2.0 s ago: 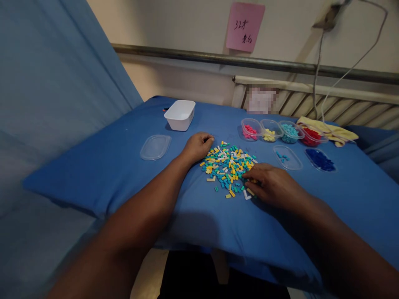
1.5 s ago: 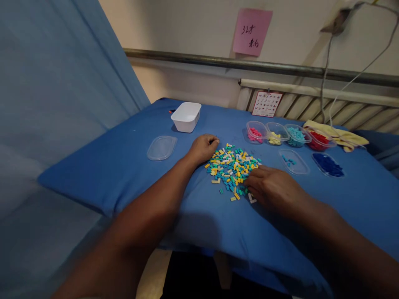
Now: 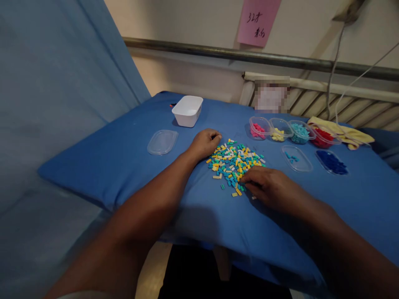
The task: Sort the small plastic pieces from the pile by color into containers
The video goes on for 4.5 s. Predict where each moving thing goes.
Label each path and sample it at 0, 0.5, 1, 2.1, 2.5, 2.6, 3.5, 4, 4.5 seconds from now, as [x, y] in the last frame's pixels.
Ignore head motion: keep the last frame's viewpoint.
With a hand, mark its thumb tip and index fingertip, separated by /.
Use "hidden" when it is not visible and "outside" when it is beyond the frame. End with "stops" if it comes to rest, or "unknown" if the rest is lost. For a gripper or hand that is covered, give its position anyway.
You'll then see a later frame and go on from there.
small blue plastic piece: hidden [242, 184] [241, 185] [290, 171] [307, 166] stops
pinch of blue plastic pieces: hidden hidden hidden hidden hidden hidden [247, 175] [252, 170] [294, 152]
right hand: [248, 184]/[241, 187] [248, 190]/[238, 187] [246, 190]/[238, 188] [278, 159]/[272, 157] [249, 179]/[246, 178] [250, 181]/[245, 180] [252, 179]/[245, 181] [258, 176]/[248, 172] [297, 155]/[293, 150]

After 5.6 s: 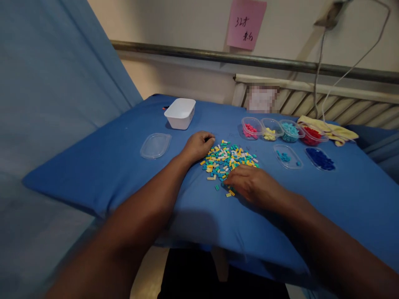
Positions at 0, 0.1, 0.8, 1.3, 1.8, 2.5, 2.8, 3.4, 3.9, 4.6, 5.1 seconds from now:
pinch of blue plastic pieces: hidden hidden hidden hidden hidden hidden [217, 184] [217, 184] [214, 183] [219, 175] [288, 148]
right hand: [231, 185]/[223, 187] [235, 185]/[227, 186] [236, 190]/[233, 192] [268, 163]/[265, 160] [243, 173]/[240, 173] [225, 186]/[219, 184] [226, 187]/[217, 185] [221, 187]/[216, 185] [219, 183]/[218, 186] [225, 179]/[218, 179] [286, 150]/[287, 148]

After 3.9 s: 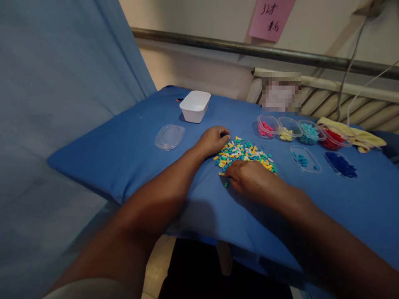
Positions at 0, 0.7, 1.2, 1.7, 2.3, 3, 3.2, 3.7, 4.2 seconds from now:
pinch of blue plastic pieces: [226, 178] [233, 169] [308, 148] [305, 154] [305, 154] [305, 154] hidden hidden hidden
left hand: [228, 138]/[230, 135] [227, 138]/[229, 135] [226, 134]/[227, 132] [226, 134]/[227, 132] [227, 136]/[227, 135] [226, 137]/[228, 135] [227, 137]/[229, 135] [249, 155]/[247, 159] [248, 165]/[252, 166]
right hand: [231, 178]/[229, 181] [238, 174]/[231, 174] [305, 150]/[305, 148] [314, 151]/[307, 146] [273, 165]/[266, 164] [255, 169]/[251, 170] [281, 157]/[274, 153] [281, 156]/[273, 153] [268, 165]/[260, 165]

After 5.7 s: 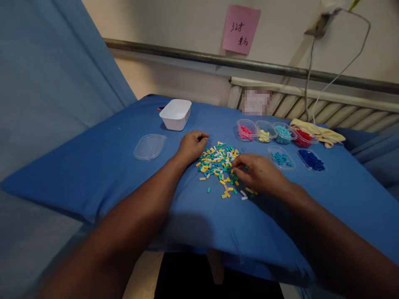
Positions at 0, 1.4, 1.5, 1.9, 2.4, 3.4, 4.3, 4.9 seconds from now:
pinch of blue plastic pieces: [233, 169] [275, 153] hidden hidden hidden hidden hidden hidden
right hand: [238, 170]/[234, 169] [277, 154]/[273, 152] [266, 156]/[261, 155] [250, 164]/[248, 164] [257, 154]/[251, 152] [276, 149]/[272, 145] [248, 161]/[240, 158] [245, 161]/[240, 160]

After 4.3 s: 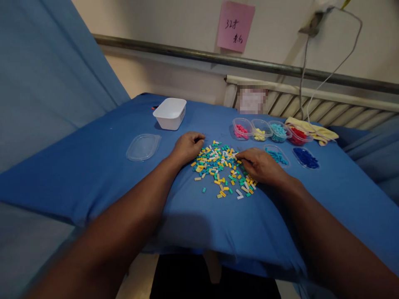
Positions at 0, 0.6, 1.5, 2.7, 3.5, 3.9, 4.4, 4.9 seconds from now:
right hand: [244, 160]/[236, 158] [241, 160]/[236, 159] [233, 167]/[229, 169] [239, 163]/[234, 162] [234, 172]/[227, 174] [239, 162]/[237, 162] [231, 164]/[227, 167] [234, 168]/[232, 171]

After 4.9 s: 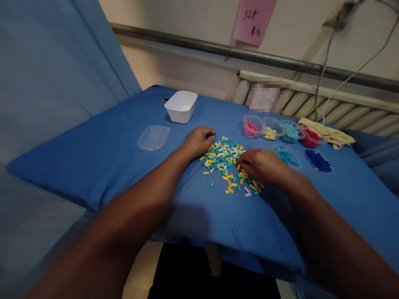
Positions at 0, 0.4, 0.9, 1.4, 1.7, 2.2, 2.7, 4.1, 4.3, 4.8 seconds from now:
pinch of blue plastic pieces: [239, 163] [280, 149] hidden hidden hidden hidden hidden hidden hidden hidden
pinch of blue plastic pieces: hidden hidden hidden hidden hidden hidden [229, 162] [262, 146] [288, 148] [287, 156]
right hand: [242, 164]/[239, 167] [281, 148]/[278, 145] [271, 148]/[265, 145] [238, 162]/[229, 158] [237, 167]/[228, 164] [235, 167]/[222, 161] [234, 166]/[224, 161] [263, 148]/[261, 147] [289, 147]/[286, 146] [238, 166]/[227, 162]

